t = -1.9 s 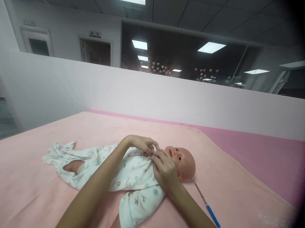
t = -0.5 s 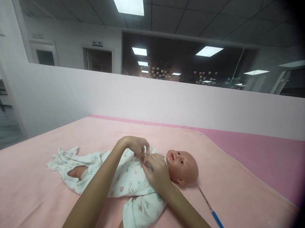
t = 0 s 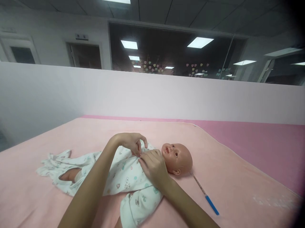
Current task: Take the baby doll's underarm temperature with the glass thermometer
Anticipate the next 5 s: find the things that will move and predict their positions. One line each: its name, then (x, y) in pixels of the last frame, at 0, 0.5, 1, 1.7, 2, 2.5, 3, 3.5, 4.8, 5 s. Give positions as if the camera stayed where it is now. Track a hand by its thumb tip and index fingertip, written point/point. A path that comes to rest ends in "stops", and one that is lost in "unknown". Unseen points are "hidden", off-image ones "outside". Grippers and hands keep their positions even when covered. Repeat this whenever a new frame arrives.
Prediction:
white patterned baby onesie: (123, 174) (123, 175) (121, 177) (114, 180) (115, 180) (114, 181) (114, 181) (113, 180) (126, 169) (127, 169)
left hand: (138, 156)/(146, 150) (139, 157)/(147, 151) (140, 162)/(143, 159) (123, 163)/(123, 162) (123, 163)/(120, 161) (122, 164)/(118, 163) (121, 166)/(119, 165) (127, 157)/(129, 159) (149, 150)/(147, 152) (154, 152)/(150, 151)
right hand: (141, 159)/(140, 160) (144, 158)/(142, 162) (144, 164)/(140, 167) (121, 167)/(121, 163) (122, 165)/(123, 167) (121, 165)/(124, 165) (125, 165)/(124, 169) (131, 162)/(129, 164) unknown

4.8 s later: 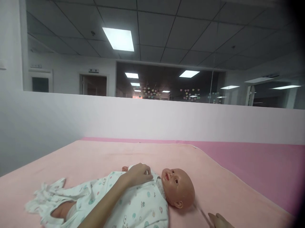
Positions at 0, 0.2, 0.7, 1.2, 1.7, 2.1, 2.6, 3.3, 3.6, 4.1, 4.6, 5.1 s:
glass thermometer with blue end: hidden hidden (157, 150) (159, 153) (157, 168) (154, 168) (154, 169) hidden hidden hidden hidden hidden
white patterned baby onesie: (126, 201) (128, 201) (123, 210) (126, 209) (124, 210) stops
left hand: (151, 177)/(149, 179) (156, 179)/(152, 178) (158, 187)/(156, 182) (148, 173)/(149, 173) (148, 166)/(146, 172) (151, 164)/(147, 170) (152, 164)/(148, 171) (146, 170)/(147, 166) (143, 168)/(143, 166) (138, 172)/(141, 165) (142, 169)/(137, 173) (144, 176)/(147, 175)

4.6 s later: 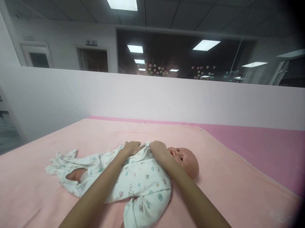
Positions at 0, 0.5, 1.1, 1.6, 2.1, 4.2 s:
left hand: (145, 146)/(140, 149) (147, 152)/(150, 151) (146, 151)/(152, 151) (147, 150)/(153, 149) (147, 148)/(152, 146) (147, 148)/(151, 145)
right hand: (155, 151)/(151, 150) (160, 146)/(156, 148) (158, 148)/(155, 149) (156, 150)/(157, 147) unknown

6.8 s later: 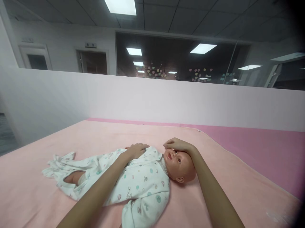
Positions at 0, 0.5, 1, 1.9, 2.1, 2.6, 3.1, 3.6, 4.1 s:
left hand: (146, 149)/(150, 147) (146, 149)/(150, 147) (144, 149)/(147, 145) (147, 149)/(149, 146) (147, 149)/(149, 146) (146, 150)/(149, 146) (145, 150)/(149, 147) (146, 149)/(149, 145) (159, 154)/(159, 152)
right hand: (166, 147)/(174, 148) (165, 148)/(176, 149) (162, 150)/(160, 151) (160, 164)/(159, 164) (160, 165)/(157, 164) (157, 153)/(154, 157) (154, 153)/(153, 155) (156, 150)/(154, 151) (172, 141)/(172, 146)

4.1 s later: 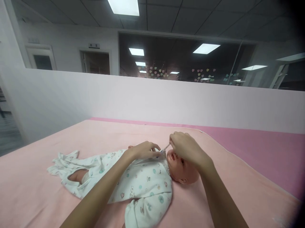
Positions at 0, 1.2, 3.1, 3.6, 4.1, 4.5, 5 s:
glass thermometer with blue end: (164, 149) (158, 121) hidden hidden (208, 197) stops
left hand: (162, 154)/(162, 153) (138, 114)/(141, 119) (156, 164)/(159, 159) (156, 164)/(159, 159) (155, 161)/(152, 163) (152, 165)/(152, 165) (152, 163)/(152, 165)
right hand: (175, 142)/(175, 147) (184, 127)/(179, 124) unknown

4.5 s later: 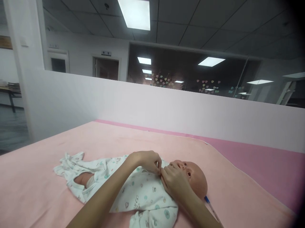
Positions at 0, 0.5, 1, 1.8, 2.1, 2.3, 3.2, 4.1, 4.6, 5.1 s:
left hand: (159, 173)/(159, 173) (159, 172)/(159, 174) (157, 172)/(160, 175) (159, 169)/(159, 171) (162, 171)/(162, 174) (163, 171)/(163, 175) (164, 169)/(165, 173) (164, 168)/(166, 174) (165, 169)/(166, 174) (162, 173)/(167, 174)
right hand: (164, 171)/(165, 179) (165, 178)/(164, 180) (166, 175)/(168, 181) (169, 180)/(165, 184) (167, 178)/(162, 179) (166, 175)/(167, 182) (167, 176)/(163, 177) (168, 175)/(164, 174) (168, 176)/(164, 174) (167, 173)/(169, 176)

